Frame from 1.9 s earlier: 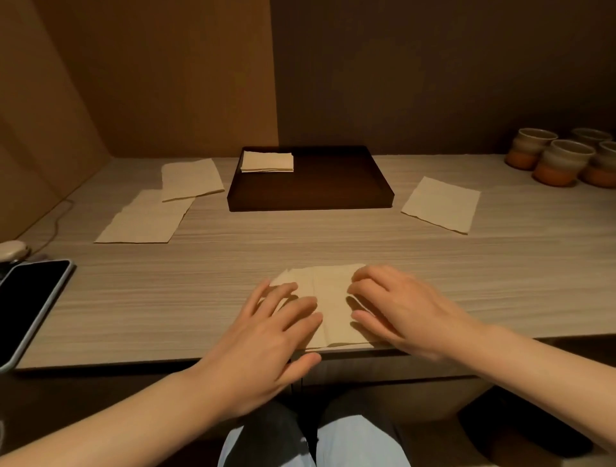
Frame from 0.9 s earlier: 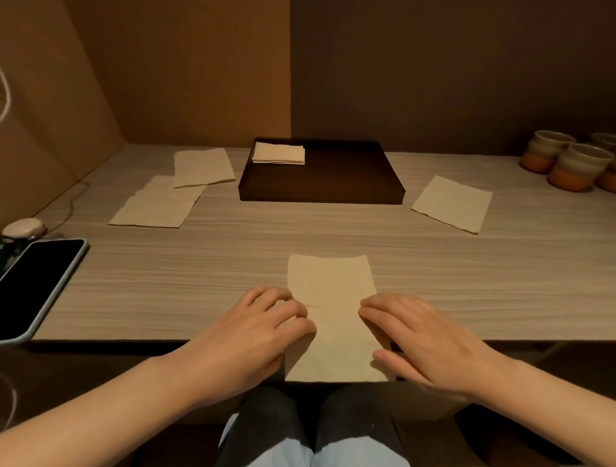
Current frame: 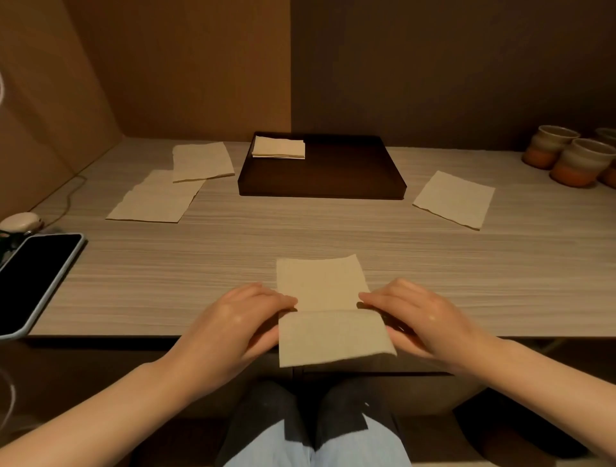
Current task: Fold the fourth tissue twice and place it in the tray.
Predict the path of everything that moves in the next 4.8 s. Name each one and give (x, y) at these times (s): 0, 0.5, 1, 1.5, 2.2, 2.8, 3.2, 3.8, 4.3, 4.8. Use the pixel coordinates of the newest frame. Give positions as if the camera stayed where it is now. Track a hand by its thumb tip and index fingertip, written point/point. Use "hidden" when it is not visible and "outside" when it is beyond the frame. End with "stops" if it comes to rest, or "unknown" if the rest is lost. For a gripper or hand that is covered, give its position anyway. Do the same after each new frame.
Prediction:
beige paper tissue: (327, 310) (322, 283) (320, 284) (320, 279) (324, 280) (325, 296) (331, 303) (312, 166) (287, 131) (280, 144)
left hand: (292, 333)/(301, 303) (294, 288)/(283, 259) (300, 295)/(281, 251) (338, 341)/(332, 294) (333, 348)/(331, 307) (307, 356)/(317, 321) (304, 334)/(313, 322) (286, 161)/(296, 154) (273, 143)/(271, 141) (266, 154)/(262, 154)
right hand: (372, 324)/(359, 295) (353, 271)/(366, 293) (349, 271)/(366, 291) (353, 269)/(363, 287) (366, 264)/(371, 258) (349, 338)/(334, 304) (363, 316)/(353, 319) (346, 160)/(337, 156) (308, 145)/(305, 145) (298, 160)/(298, 161)

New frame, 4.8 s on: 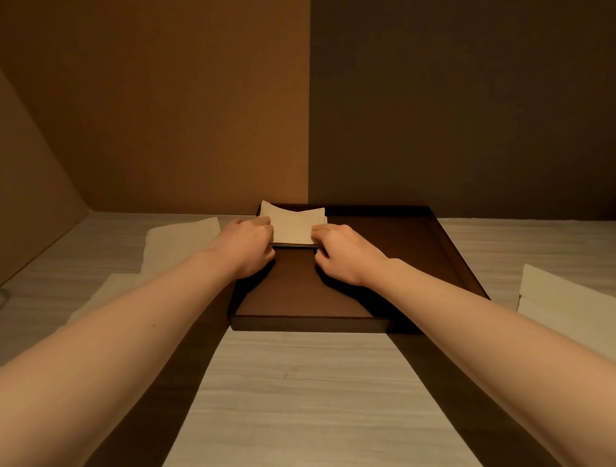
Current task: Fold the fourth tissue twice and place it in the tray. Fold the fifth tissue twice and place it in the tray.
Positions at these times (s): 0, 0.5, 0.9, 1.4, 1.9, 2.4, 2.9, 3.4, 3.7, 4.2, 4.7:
beige paper tissue: (573, 310) (573, 310) (573, 310) (573, 310) (562, 326) (559, 402) outside outside outside outside outside
left hand: (273, 243)/(267, 244) (277, 246)/(267, 240) (330, 251)/(327, 237) (504, 325)/(504, 303) (574, 393)/(572, 373) outside outside outside outside outside outside
right hand: (320, 252)/(319, 249) (313, 252)/(314, 232) (364, 264)/(358, 235) (570, 352)/(555, 316) outside/(612, 401) outside outside unknown

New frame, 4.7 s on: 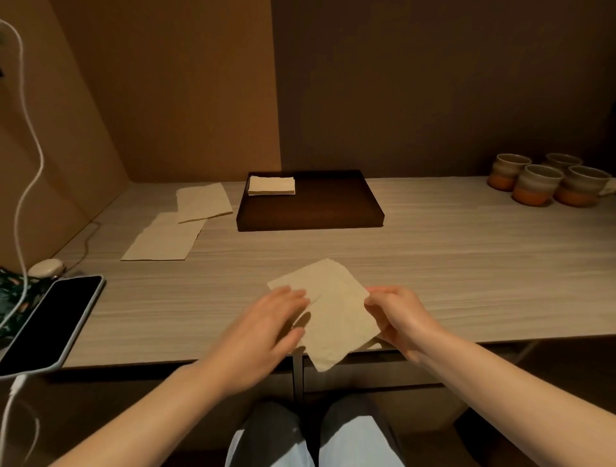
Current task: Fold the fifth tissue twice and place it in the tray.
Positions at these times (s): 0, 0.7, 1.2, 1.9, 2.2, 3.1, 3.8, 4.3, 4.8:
beige paper tissue: (327, 308) (317, 333) (314, 328) (309, 300) (309, 301) (306, 299) (311, 313) (312, 327) (302, 254)
left hand: (308, 328)/(314, 290) (276, 368)/(299, 336) (284, 341)/(289, 326) (278, 306)/(273, 298) (278, 304)/(275, 305) (317, 360)/(317, 310) (291, 360)/(303, 330) (288, 354)/(294, 349) (269, 252)/(278, 240)
right hand: (371, 307)/(354, 302) (382, 360)/(339, 322) (352, 346)/(338, 320) (336, 295)/(349, 313) (335, 298)/(348, 315) (325, 291)/(324, 268) (333, 353)/(320, 328) (346, 353)/(328, 341) (332, 246)/(314, 238)

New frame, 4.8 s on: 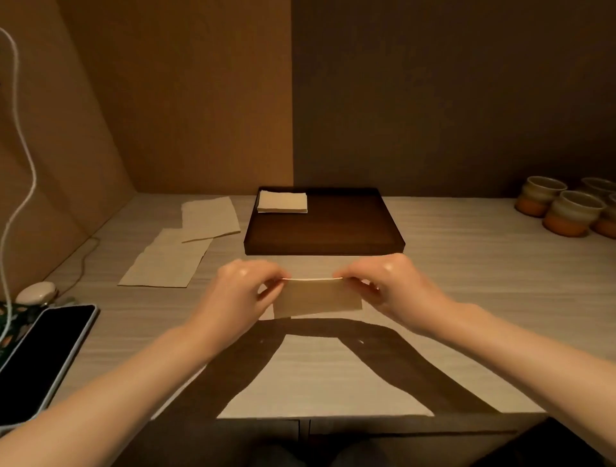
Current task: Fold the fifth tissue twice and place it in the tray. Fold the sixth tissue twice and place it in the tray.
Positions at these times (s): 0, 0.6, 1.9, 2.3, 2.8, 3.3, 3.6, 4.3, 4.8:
beige paper tissue: (317, 296) (291, 176) (283, 199) stops
beige paper tissue: (209, 219) (209, 219) (209, 219) (209, 219) (210, 218) (220, 213) (231, 204) (297, 329) (320, 372)
left hand: (280, 291)/(291, 278) (274, 166)/(276, 163) (268, 207)/(264, 209) (227, 223)/(226, 212) (212, 235)/(211, 229) (197, 210)/(205, 206) (206, 201)/(217, 183) (282, 379)/(300, 342) (281, 448)/(313, 411)
right hand: (352, 288)/(332, 278) (311, 162)/(304, 160) (308, 213)/(306, 208) (261, 209)/(261, 209) (235, 225)/(230, 227) (237, 198)/(234, 204) (251, 187)/(246, 184) (347, 373)/(335, 362) (363, 458)/(342, 389)

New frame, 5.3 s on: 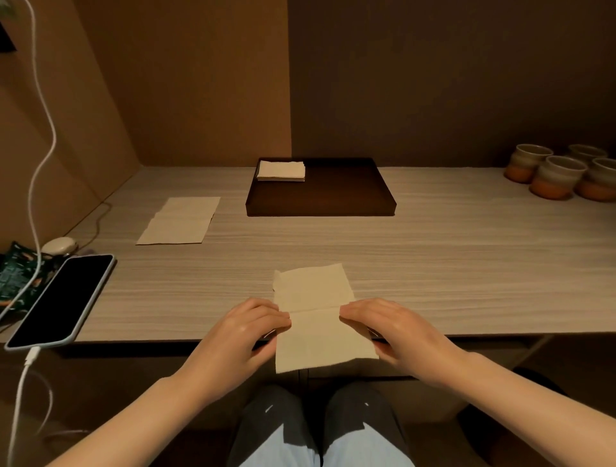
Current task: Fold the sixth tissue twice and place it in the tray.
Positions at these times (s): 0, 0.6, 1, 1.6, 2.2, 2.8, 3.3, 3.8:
beige paper tissue: (317, 314) (316, 289) (316, 286) (314, 287) (315, 287) (308, 285) (312, 283) (316, 296)
left hand: (281, 340)/(294, 323) (281, 312)/(285, 310) (277, 294)/(279, 283) (277, 296)/(279, 289) (286, 337)/(308, 307) (284, 305)/(303, 269) (303, 325)/(318, 294) (283, 349)/(292, 318)
right hand: (367, 344)/(339, 309) (349, 297)/(358, 312) (344, 283)/(360, 302) (339, 274)/(357, 295) (339, 270)/(353, 290) (314, 326)/(314, 278) (328, 329)/(329, 277) (362, 361)/(342, 308)

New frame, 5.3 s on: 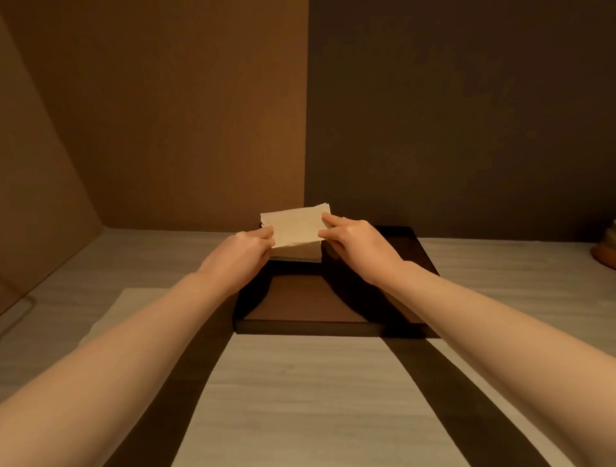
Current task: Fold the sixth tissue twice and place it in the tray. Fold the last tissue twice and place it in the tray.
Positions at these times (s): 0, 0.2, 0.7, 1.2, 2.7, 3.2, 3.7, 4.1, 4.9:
beige paper tissue: (296, 225) (293, 238) (291, 242) stops
beige paper tissue: (125, 306) (125, 306) (125, 306) (125, 306) (146, 333) (138, 335) (173, 310) (298, 314) outside
left hand: (266, 248)/(266, 255) (261, 248)/(261, 255) (261, 255)/(261, 256) (273, 261)/(270, 256) (114, 413)/(129, 380) (102, 404)/(116, 401) (73, 370)/(87, 334) outside/(264, 426) outside
right hand: (336, 243)/(317, 230) (333, 255)/(312, 241) (334, 262)/(311, 244) (331, 270)/(321, 240) (137, 397)/(137, 383) (119, 418)/(138, 387) (177, 312)/(148, 300) (376, 394)/(348, 337) outside

